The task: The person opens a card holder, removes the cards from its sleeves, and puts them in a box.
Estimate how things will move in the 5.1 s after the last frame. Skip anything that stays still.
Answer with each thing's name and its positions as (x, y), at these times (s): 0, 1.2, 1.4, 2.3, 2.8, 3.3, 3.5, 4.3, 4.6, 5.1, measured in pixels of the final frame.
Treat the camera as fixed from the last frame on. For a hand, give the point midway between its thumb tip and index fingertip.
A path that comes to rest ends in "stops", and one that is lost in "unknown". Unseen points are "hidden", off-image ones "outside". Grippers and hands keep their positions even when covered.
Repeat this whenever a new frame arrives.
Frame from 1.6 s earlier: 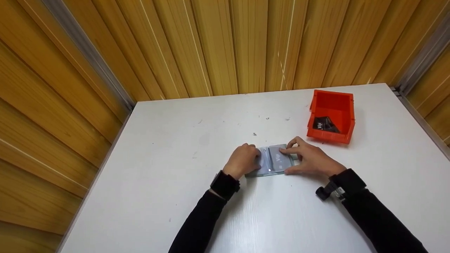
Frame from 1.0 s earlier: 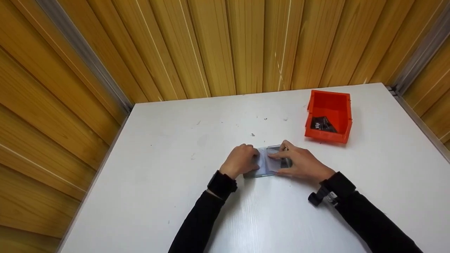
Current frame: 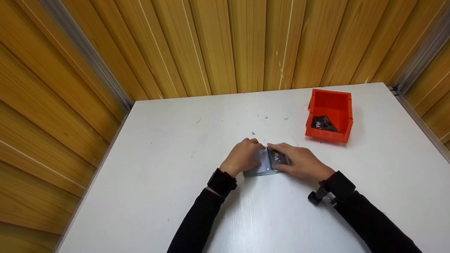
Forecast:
black VIP card: (278, 157) (278, 158) (278, 158) (268, 158) (258, 154) (258, 140) (258, 139) (266, 143) (271, 147) (273, 148)
left hand: (265, 157) (274, 156) (275, 157) (266, 159) (257, 154) (255, 141) (255, 139) (262, 144) (269, 148) (271, 150)
right hand: (275, 159) (286, 160) (286, 161) (285, 162) (285, 162) (285, 162) (285, 162) (288, 131) (280, 136) (282, 140)

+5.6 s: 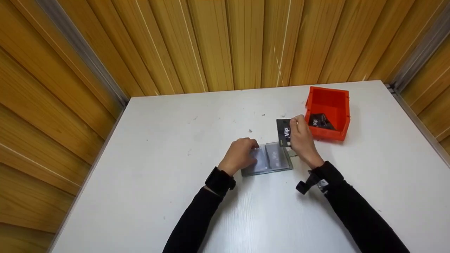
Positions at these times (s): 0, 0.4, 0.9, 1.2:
black VIP card: (286, 133) (324, 110) (329, 106) hidden
right hand: (295, 124) (337, 101) (344, 100) unknown

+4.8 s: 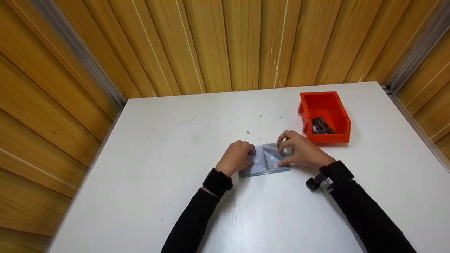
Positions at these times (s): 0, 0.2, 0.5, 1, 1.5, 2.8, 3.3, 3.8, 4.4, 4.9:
black VIP card: hidden hidden (275, 157) (275, 157) (275, 157) (274, 158) (271, 158) (258, 157) (248, 136) (253, 138)
left hand: (256, 161) (256, 159) (257, 141) (264, 156) (270, 152) (271, 156) (268, 156) (256, 156) (243, 137) (249, 138)
right hand: (281, 164) (281, 163) (270, 166) (272, 162) (280, 161) (281, 161) (281, 161) (281, 161) (281, 161) (282, 141)

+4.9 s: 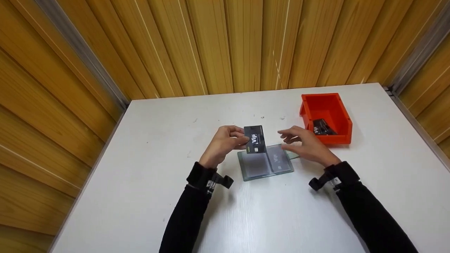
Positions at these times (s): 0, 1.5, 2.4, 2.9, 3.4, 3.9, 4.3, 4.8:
black VIP card: (255, 139) (329, 118) (321, 125) (319, 129) (320, 129) (325, 131) stops
left hand: (251, 139) (262, 161) stops
right hand: (283, 143) (343, 107) (327, 114) (320, 125) (320, 125) (325, 115) (302, 114) (280, 155)

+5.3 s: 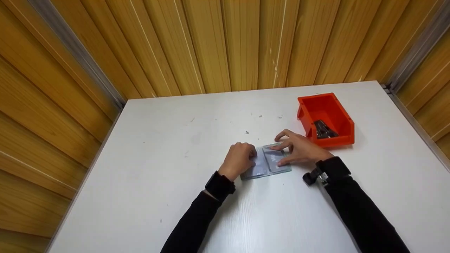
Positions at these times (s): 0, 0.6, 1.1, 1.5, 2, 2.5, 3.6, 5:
black VIP card: hidden hidden (271, 160) (271, 160) (271, 160) (271, 159) (259, 159) (254, 139)
left hand: (258, 161) (258, 156) (256, 151) (261, 159) (264, 154) (267, 157) (258, 160) (249, 141)
right hand: (278, 159) (279, 160) (266, 167) (276, 161) stops

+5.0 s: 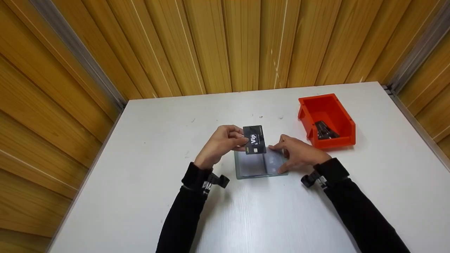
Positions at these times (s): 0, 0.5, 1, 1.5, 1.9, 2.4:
black VIP card: (255, 140) (256, 140) (266, 148) (281, 136) (341, 109) (322, 125)
left hand: (250, 142) (252, 142) (264, 150) (263, 152) (256, 162) (256, 162)
right hand: (277, 162) (273, 143) (273, 135) (291, 124) (353, 100) (332, 112)

